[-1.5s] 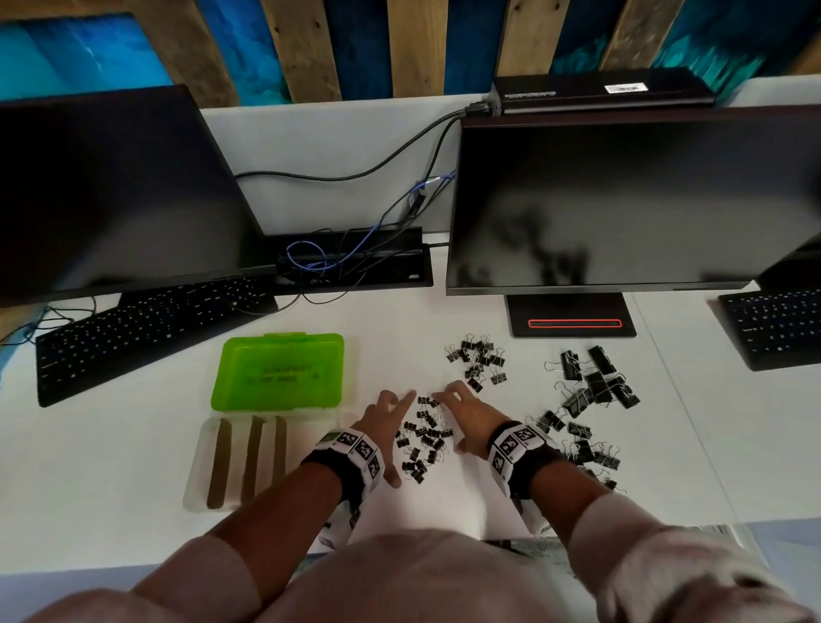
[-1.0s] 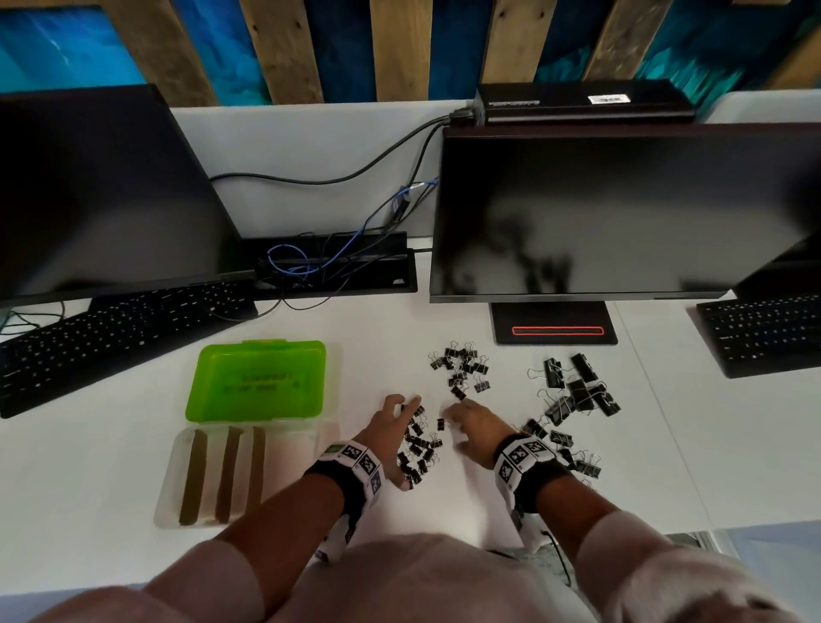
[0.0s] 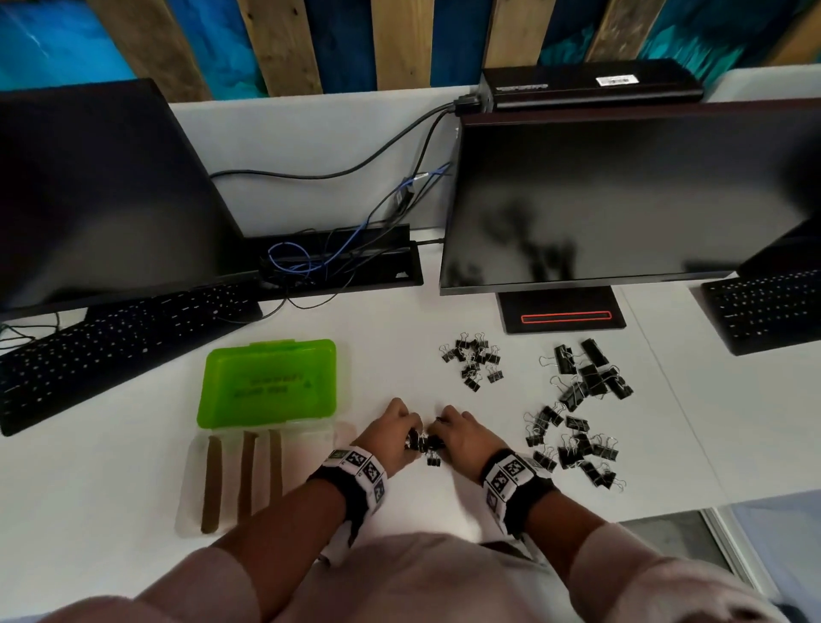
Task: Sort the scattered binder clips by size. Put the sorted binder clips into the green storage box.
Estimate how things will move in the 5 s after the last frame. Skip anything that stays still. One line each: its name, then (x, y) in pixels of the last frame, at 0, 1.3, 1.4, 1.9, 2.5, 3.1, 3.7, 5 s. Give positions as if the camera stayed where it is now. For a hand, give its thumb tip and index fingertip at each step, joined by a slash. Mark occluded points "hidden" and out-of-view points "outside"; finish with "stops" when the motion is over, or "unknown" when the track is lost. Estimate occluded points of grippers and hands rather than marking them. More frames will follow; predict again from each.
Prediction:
bunch of tiny black binder clips: (425, 443) (378, 401) (350, 401) (185, 457) (192, 487) (199, 493) stops
left hand: (418, 452)/(420, 431) (379, 420)/(368, 400) (353, 422)/(341, 402) (186, 487)/(179, 468) (190, 514)/(186, 487) (193, 526)/(177, 471) (149, 503)/(161, 463) (337, 429)/(341, 416)
right hand: (441, 443)/(434, 428) (391, 406)/(376, 394) (361, 407)/(347, 395) (187, 460)/(171, 448) (180, 479)/(169, 487) (185, 471)/(165, 472) (190, 461)/(145, 451) (368, 414)/(353, 416)

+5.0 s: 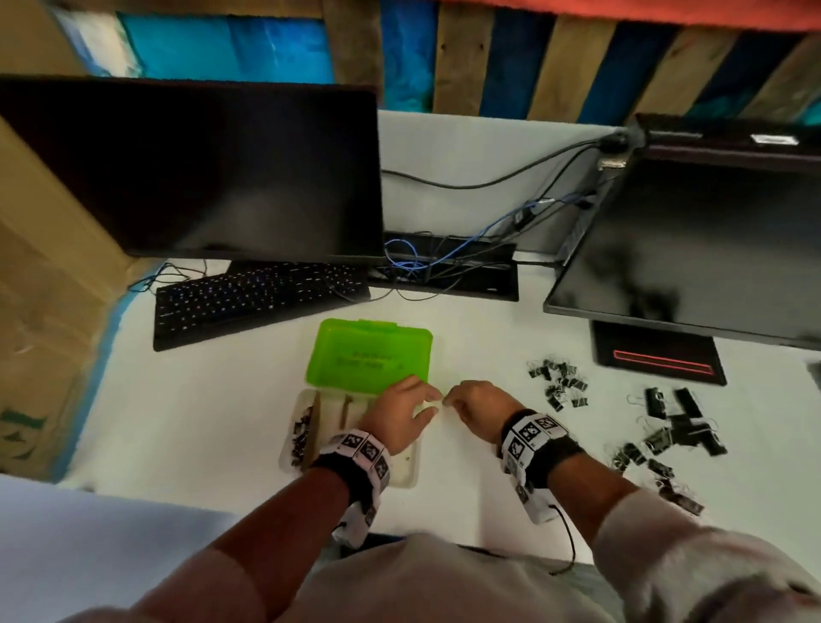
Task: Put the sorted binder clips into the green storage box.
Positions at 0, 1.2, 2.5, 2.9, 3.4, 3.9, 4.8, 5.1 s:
few tiny black binder clips: hidden (489, 448) (289, 419) (290, 430) hidden hidden hidden hidden
left hand: (433, 409)/(437, 398) (489, 450)/(485, 443) (287, 441)/(287, 430) (297, 458)/(286, 414) (278, 455)/(287, 412) (293, 427)/(300, 430) (497, 414)/(504, 380) (510, 399)/(523, 350)
right hand: (460, 404)/(443, 403) (495, 452)/(492, 442) (298, 412)/(290, 405) (300, 404)/(291, 409) (311, 390)/(283, 394) (338, 394)/(307, 387) (566, 405)/(592, 371) (547, 402)/(554, 358)

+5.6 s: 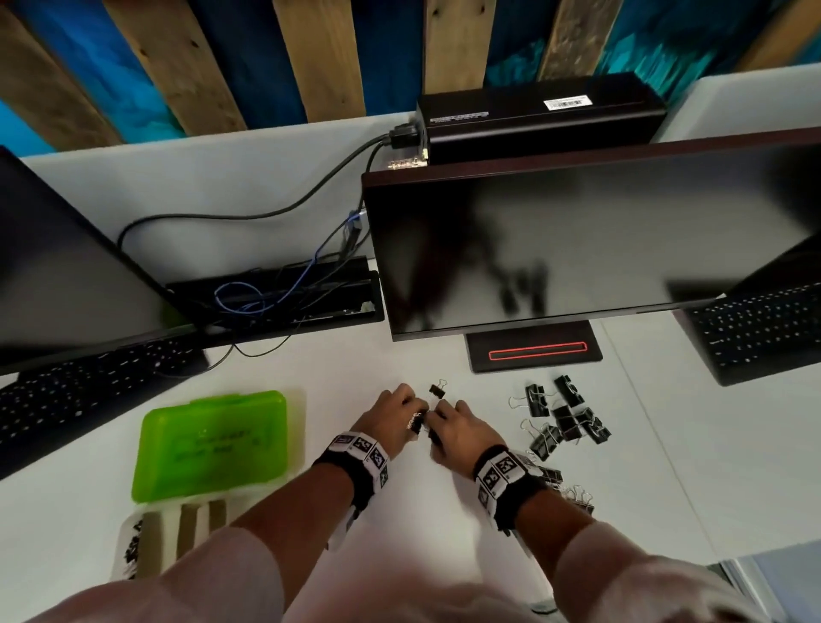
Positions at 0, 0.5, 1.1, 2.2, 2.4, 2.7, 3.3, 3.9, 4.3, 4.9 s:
bunch of small black binder clips: (425, 423) (400, 451) (387, 467) (174, 522) (154, 560) (164, 554) (167, 567) stops
small black binder clip: hidden hidden hidden hidden hidden hidden hidden (359, 503) (373, 496) (386, 479)
left hand: (413, 433)/(425, 409) (396, 468)/(400, 434) (356, 501)/(361, 483) (154, 598)/(155, 574) (158, 622)/(158, 598) (159, 611)/(163, 586) (139, 606)/(137, 549) (293, 501)/(302, 480) (375, 501)/(382, 458) (389, 492)/(391, 465)
right hand: (439, 442)/(430, 419) (415, 471)/(408, 455) (404, 473)/(402, 453) (171, 533)/(164, 516) (137, 559)/(129, 544) (156, 550)/(142, 542) (160, 553)/(138, 555) (350, 467)/(338, 461) (429, 473)/(447, 437) (431, 410)/(427, 395)

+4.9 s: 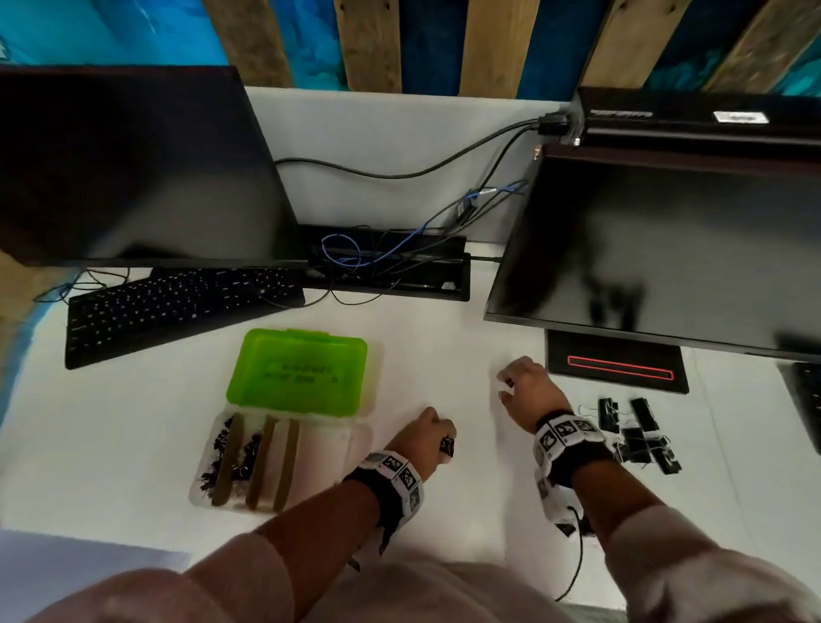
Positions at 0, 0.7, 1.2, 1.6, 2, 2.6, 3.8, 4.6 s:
small black binder clip: (509, 382) (434, 451) (419, 464) (421, 445) (393, 437) (244, 408) hidden hidden
small black binder clip: (446, 446) (420, 457) (390, 456) (368, 451) (346, 456) hidden hidden hidden
left hand: (446, 458)/(452, 435) (418, 456)/(418, 452) (379, 464)/(386, 463) (361, 454)/(362, 450) (339, 456)/(342, 450) (220, 479)/(233, 470) (300, 450)/(311, 439) (536, 528)/(571, 448)
right hand: (501, 394)/(499, 380) (421, 463)/(424, 446) (420, 467)/(429, 469) (414, 452)/(413, 433) (392, 445)/(386, 450) (222, 429)/(222, 426) (359, 423)/(347, 420) (566, 528)/(625, 495)

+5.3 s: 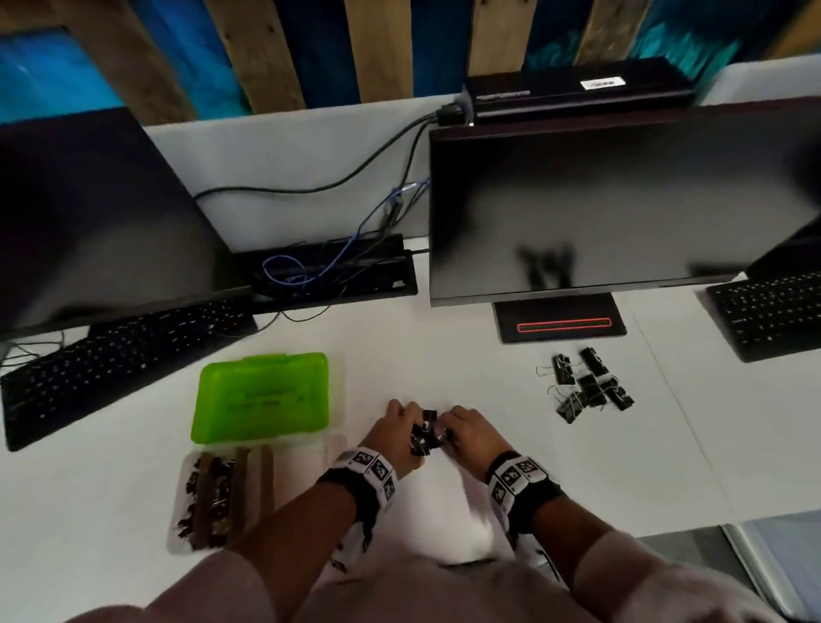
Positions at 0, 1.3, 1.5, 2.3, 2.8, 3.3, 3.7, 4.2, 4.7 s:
bunch of medium black binder clips: (426, 433) (254, 474) (217, 496) (220, 512) (234, 503) (244, 492) stops
medium black binder clip: hidden (208, 512) (208, 512) (208, 512) (208, 512) (208, 512) (208, 512) (385, 476) (367, 479)
medium black binder clip: hidden hidden hidden hidden hidden hidden hidden (486, 457) (456, 454)
left hand: (420, 457)/(419, 422) (285, 486)/(276, 461) (242, 511)/(232, 489) (239, 523)/(226, 493) (225, 517)/(228, 477) (238, 497)/(249, 481) (360, 455)/(365, 423) (408, 469)/(415, 418) (396, 466)/(394, 451)
right hand: (447, 446)/(440, 438) (281, 431)/(274, 429) (247, 455)/(242, 454) (238, 489)/(218, 489) (252, 498)/(226, 479) (274, 460)/(260, 459) (430, 415)/(419, 413) (499, 474)/(489, 436) (459, 465)/(436, 431)

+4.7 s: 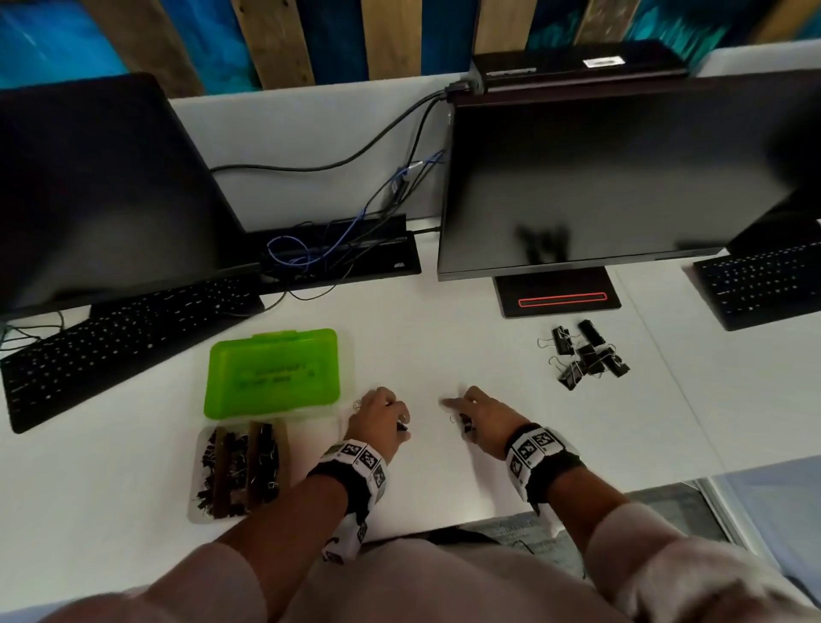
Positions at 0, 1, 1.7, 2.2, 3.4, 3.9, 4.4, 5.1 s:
bunch of large black binder clips: (586, 355) (586, 355) (586, 355) (586, 355) (586, 355) (586, 355) (579, 351) (511, 364)
medium black binder clip: (402, 425) (168, 486) (87, 588) hidden hidden hidden hidden hidden
medium black binder clip: (466, 421) (310, 413) (247, 432) hidden hidden hidden hidden hidden
left hand: (408, 434)/(405, 421) (288, 435)/(284, 428) (264, 487)/(261, 478) (274, 484)/(246, 443) (254, 483)/(258, 468) (375, 406)/(385, 399) (490, 386)/(494, 357) (511, 388)/(510, 338)
right hand: (469, 431)/(445, 401) (305, 405)/(301, 404) (255, 433)/(228, 434) (271, 426)/(234, 442) (270, 434)/(249, 447) (425, 383)/(402, 380) (580, 355)/(602, 316) (529, 369)/(524, 351)

